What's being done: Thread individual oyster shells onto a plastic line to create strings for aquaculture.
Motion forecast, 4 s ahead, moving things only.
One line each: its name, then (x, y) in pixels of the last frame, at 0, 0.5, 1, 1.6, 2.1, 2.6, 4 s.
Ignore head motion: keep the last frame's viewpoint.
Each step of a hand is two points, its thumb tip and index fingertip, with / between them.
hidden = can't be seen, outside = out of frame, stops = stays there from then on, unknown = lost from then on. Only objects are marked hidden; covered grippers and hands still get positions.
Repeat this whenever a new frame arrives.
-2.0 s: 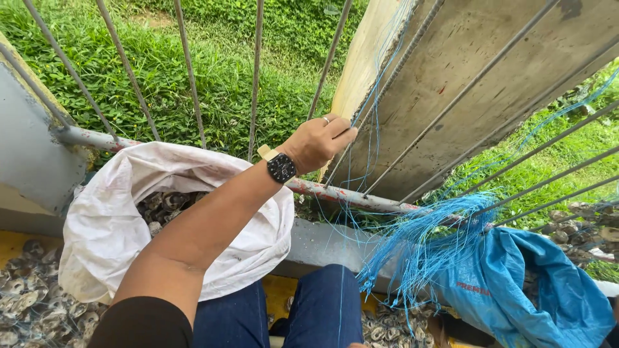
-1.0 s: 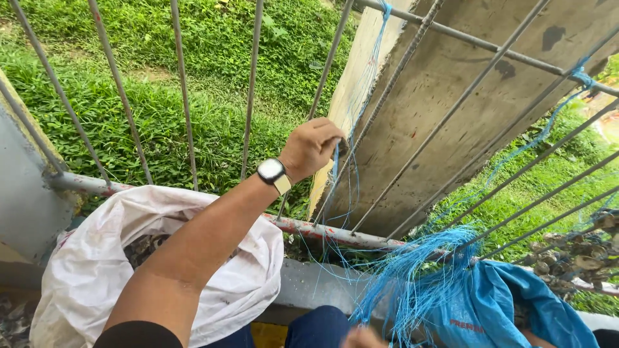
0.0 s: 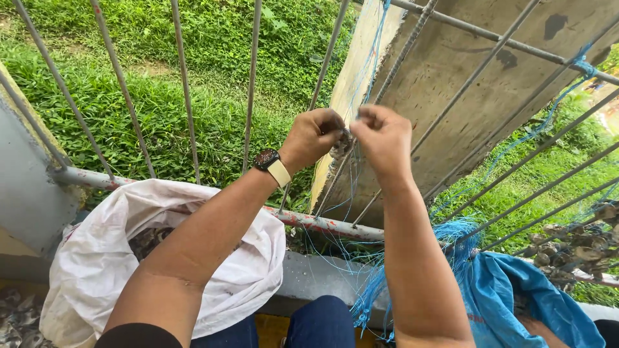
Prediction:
blue plastic line: (352, 135) (324, 222) (323, 225) (309, 253) (329, 286) (307, 285) (297, 313)
left hand: (339, 133)/(340, 128) (338, 132)/(336, 125) (350, 140)/(353, 136) (331, 141)/(328, 136) (162, 262)/(160, 264) (158, 258)/(158, 258) (257, 282)/(265, 276)
right hand: (354, 128)/(358, 117) (311, 336)/(311, 331) (300, 327)/(300, 326) (294, 335)/(296, 335) (335, 318)/(335, 309) (324, 332)/(314, 312) (316, 329)/(316, 326)

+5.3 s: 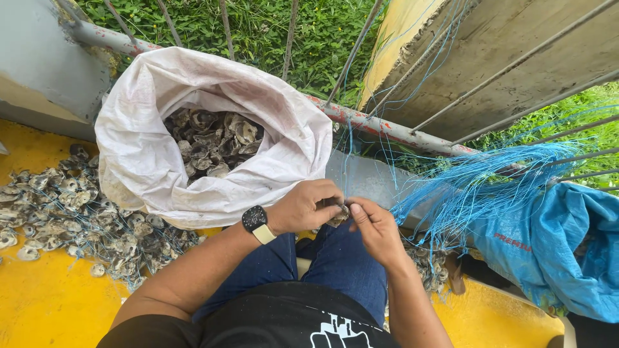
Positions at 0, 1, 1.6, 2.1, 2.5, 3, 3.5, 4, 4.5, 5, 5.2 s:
blue plastic line: (346, 189) (368, 176) (374, 165) (377, 157) (419, 114) (424, 84) (416, 103) (381, 148) (369, 138) (348, 180) (359, 187)
round beige oyster shell: (338, 216) hidden hidden (420, 89) (418, 89) (416, 90) (413, 90) (421, 95) (407, 83) (394, 65) (396, 52)
left hand: (339, 214)/(340, 206) (369, 133)/(387, 124) (391, 97)/(406, 88) (396, 94)/(406, 86) (397, 97)/(409, 92) (401, 95)/(409, 64) (399, 99)/(404, 90) (403, 94)/(407, 82) (403, 83)/(402, 79) (389, 67)/(384, 54) (318, 94)/(316, 84)
right hand: (351, 210)/(345, 203) (351, 248)/(350, 244) (343, 258)/(344, 258) (345, 260)/(346, 262) (432, 118)/(431, 116) (419, 66)/(420, 65) (416, 127)/(420, 119) (353, 204)/(355, 204) (346, 197)/(348, 196) (350, 232)/(356, 226) (362, 222)/(358, 215)

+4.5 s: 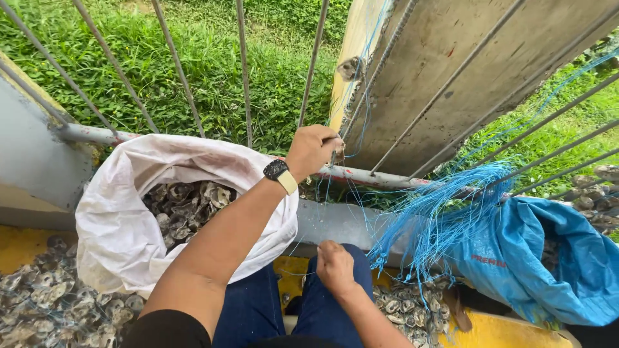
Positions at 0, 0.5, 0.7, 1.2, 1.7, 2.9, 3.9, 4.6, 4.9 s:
blue plastic line: (327, 193) (320, 234) (329, 238) (347, 218) (335, 221) (324, 224) (328, 225) (305, 213) (319, 258)
round beige oyster shell: (336, 148) (324, 136) (319, 132) stops
white oyster shell: hidden hidden hidden hidden hidden (255, 228) (292, 249) (311, 243) (313, 241)
left hand: (340, 146)/(339, 143) (328, 135)/(323, 126) (276, 165)/(273, 157) (186, 208)/(192, 206) (171, 214)/(172, 216) (252, 224)/(261, 203) (292, 240)/(303, 222) (313, 255)/(313, 228) (308, 243)/(316, 231)
right hand: (320, 251)/(322, 250) (332, 285)/(336, 277) (338, 272)/(334, 265) (330, 266)/(332, 261) (322, 269)/(319, 261) (315, 254)/(312, 249) (318, 254)/(317, 248) (314, 255)/(314, 248) (341, 270)/(339, 270)

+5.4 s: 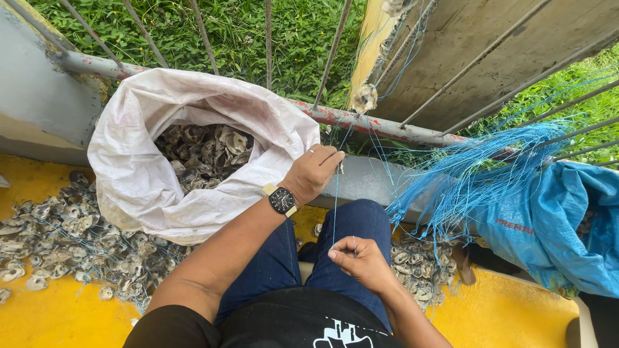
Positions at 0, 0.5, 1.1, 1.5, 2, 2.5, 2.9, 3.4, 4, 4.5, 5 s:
blue plastic line: (336, 203) (336, 203) (352, 151) (362, 159) (342, 207) (335, 205) (339, 201) (351, 175) (341, 183) (337, 174) (328, 174)
white oyster shell: (340, 166) (343, 166) (349, 198) (351, 194) (354, 181) (350, 177) (308, 154) (298, 138) stops
oval gray-brown oyster shell: hidden hidden hidden hidden hidden hidden hidden hidden hidden (188, 153) (226, 160)
left hand: (333, 166)/(341, 152) (335, 163)/(342, 151) (345, 181)/(342, 159) (343, 181)/(345, 176) (343, 173)/(344, 156) (348, 170)/(347, 170) (326, 161)/(324, 145) (172, 147)/(178, 146) (174, 149)/(176, 145) (174, 150)/(175, 145) (226, 156)/(233, 149)
right hand: (332, 254)/(332, 256) (331, 259)/(334, 262) (365, 157)/(358, 155) (354, 169)/(363, 153) (339, 239)/(338, 237) (333, 236)/(332, 233) (347, 222)/(349, 212) (351, 208)/(350, 198) (341, 213)/(337, 205) (338, 215)/(337, 206) (318, 208)/(317, 201)

